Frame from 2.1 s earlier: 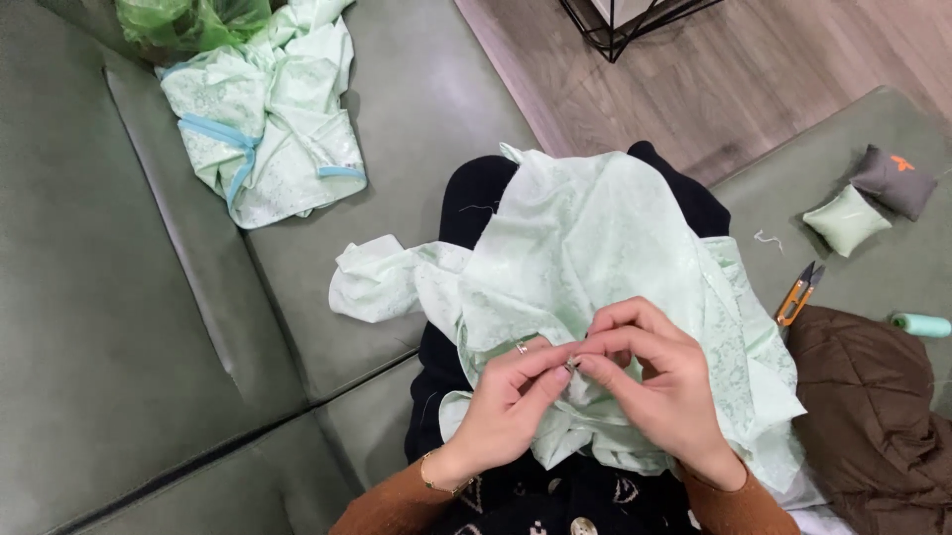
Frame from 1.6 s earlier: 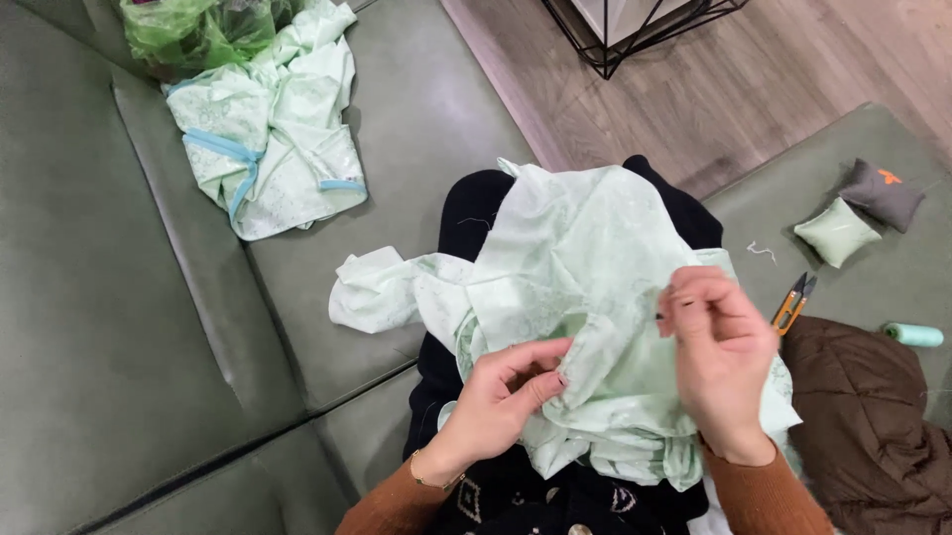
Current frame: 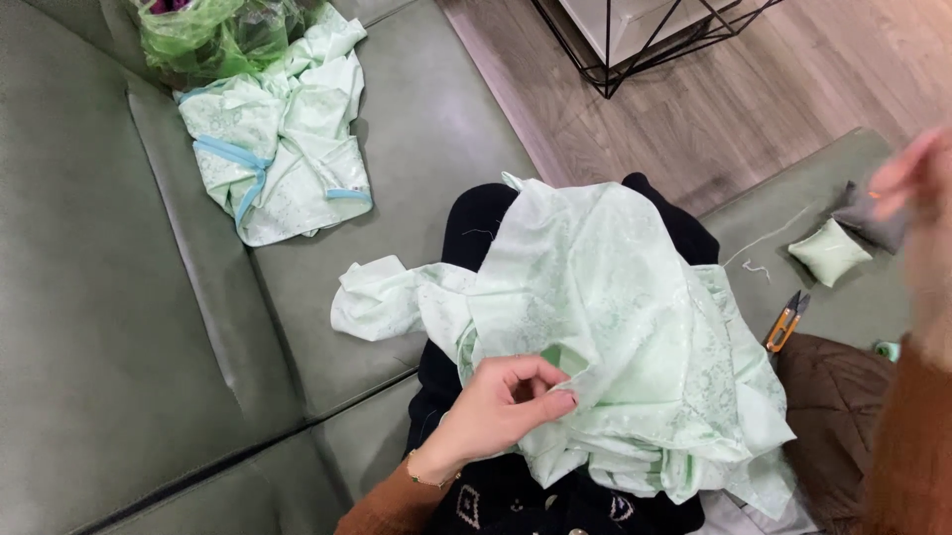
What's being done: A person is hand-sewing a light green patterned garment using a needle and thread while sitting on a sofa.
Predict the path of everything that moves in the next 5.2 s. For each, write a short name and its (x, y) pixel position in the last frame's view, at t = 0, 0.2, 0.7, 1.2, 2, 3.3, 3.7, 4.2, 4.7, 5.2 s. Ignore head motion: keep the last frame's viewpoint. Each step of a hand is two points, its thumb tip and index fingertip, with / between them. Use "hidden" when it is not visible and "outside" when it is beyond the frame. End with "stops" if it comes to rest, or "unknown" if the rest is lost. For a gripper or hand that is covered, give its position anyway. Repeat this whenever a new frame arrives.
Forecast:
light green patterned garment: (602, 334) (600, 334) (610, 322) (606, 315) (596, 310) stops
sewing needle with thread: (881, 199) (837, 270) (726, 451) (657, 428) (574, 379) (558, 382) (557, 388) (557, 392) stops
left hand: (572, 398)/(569, 397) (560, 370)/(572, 375) (538, 297)/(574, 316) (498, 320)/(510, 321) (544, 372)/(528, 347) (552, 386)/(545, 366) (554, 394)/(547, 360) (552, 399)/(545, 368) stops
right hand: (940, 139)/(899, 171) (706, 468)/(715, 482) (747, 457)/(741, 463) (677, 435)/(678, 444) (595, 385)/(579, 369) (575, 396)/(568, 374) (581, 397)/(570, 381) (579, 404)/(570, 386) stops

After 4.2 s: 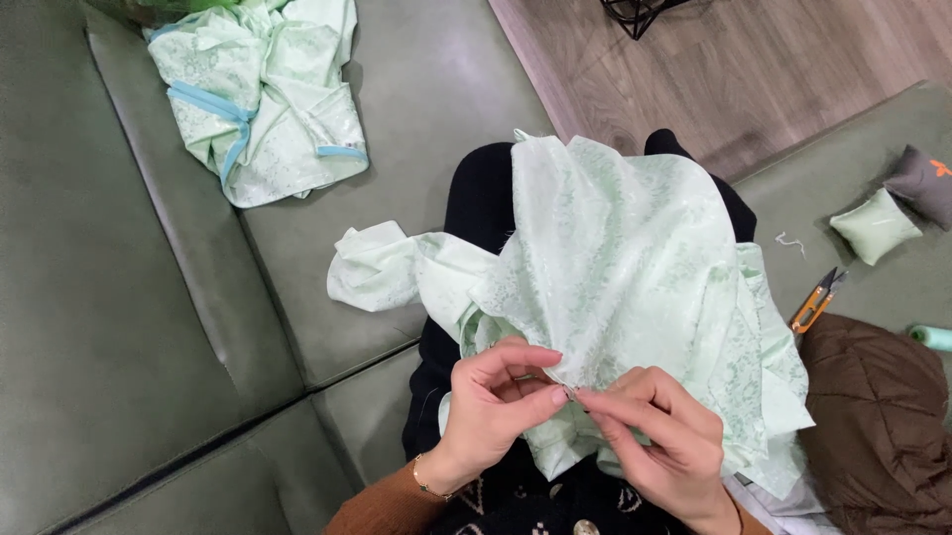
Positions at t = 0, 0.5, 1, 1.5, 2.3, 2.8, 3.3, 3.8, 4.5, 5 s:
sewing needle with thread: (571, 394) (572, 397) (575, 400) (574, 402) (575, 410) (573, 398) (571, 402) (568, 399) (570, 411) (573, 416)
left hand: (564, 396)/(557, 361) (565, 397)/(557, 363) (567, 401)/(562, 364) (566, 403)/(560, 361) (567, 411)/(559, 362) (558, 393)/(550, 366) (558, 401)/(547, 370) (556, 398)/(545, 368) (558, 411)/(547, 371) (563, 417)/(550, 371)
right hand: (595, 406)/(586, 389) (593, 411)/(588, 391) (596, 409)/(590, 395) (596, 407)/(588, 394) (587, 413)/(583, 402) (591, 410)/(588, 394) (589, 412)/(584, 397) (590, 413)/(583, 396) (589, 416)/(583, 407) (587, 419)/(583, 413)

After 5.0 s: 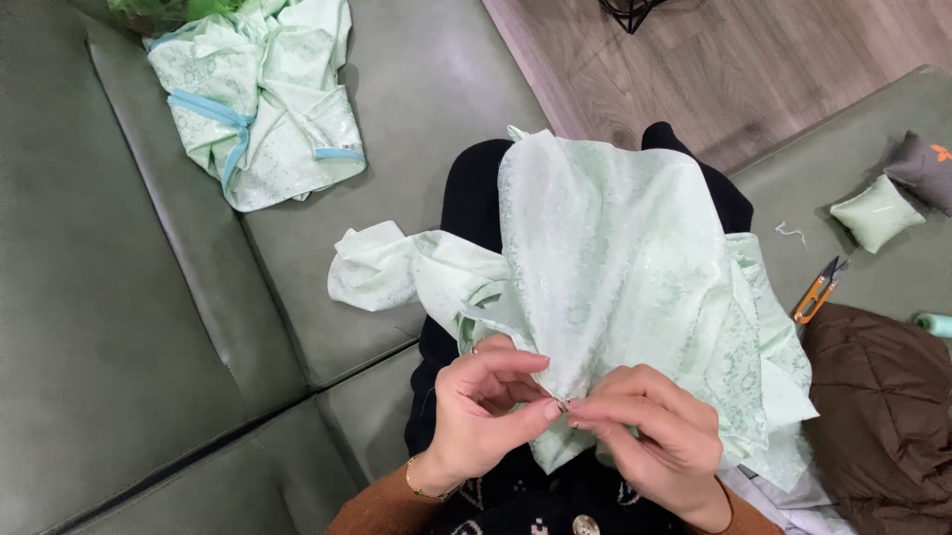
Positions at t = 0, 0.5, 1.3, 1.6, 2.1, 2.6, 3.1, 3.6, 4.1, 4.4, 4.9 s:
left hand: (557, 410)/(543, 364) (556, 402)/(542, 363) (546, 393)/(534, 370) (547, 400)/(535, 361) (548, 400)/(537, 365) (553, 409)/(544, 364) (547, 393)/(534, 368) (546, 395)/(530, 371) (546, 403)/(535, 367) (549, 409)/(536, 368) (553, 417)/(542, 369)

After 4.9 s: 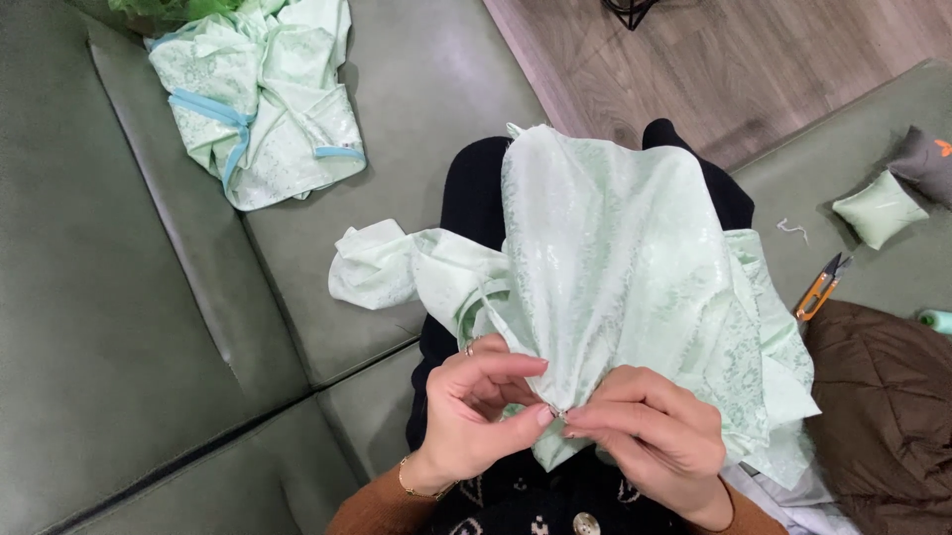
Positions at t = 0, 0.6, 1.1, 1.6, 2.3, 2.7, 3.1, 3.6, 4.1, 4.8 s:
sewing needle with thread: (559, 415) (557, 399) (553, 392) (554, 401) (561, 407) (562, 406) (564, 402) (573, 374) (581, 358) (748, 287)
left hand: (552, 414)/(541, 366) (549, 401)/(537, 360) (542, 391)/(529, 359) (546, 400)/(535, 362) (550, 406)/(536, 367) (551, 406)/(537, 371) (554, 403)/(548, 360) (573, 376)/(585, 360) (578, 366)/(598, 333) (601, 383)/(597, 371)
right hand: (576, 419)/(571, 411) (575, 405)/(570, 388) (574, 407)/(566, 390) (576, 410)/(569, 396) (563, 419)/(571, 401) (564, 418)/(573, 400) (572, 406)/(573, 394) (585, 385)/(587, 384) (587, 354)/(589, 340) (753, 277)/(752, 290)

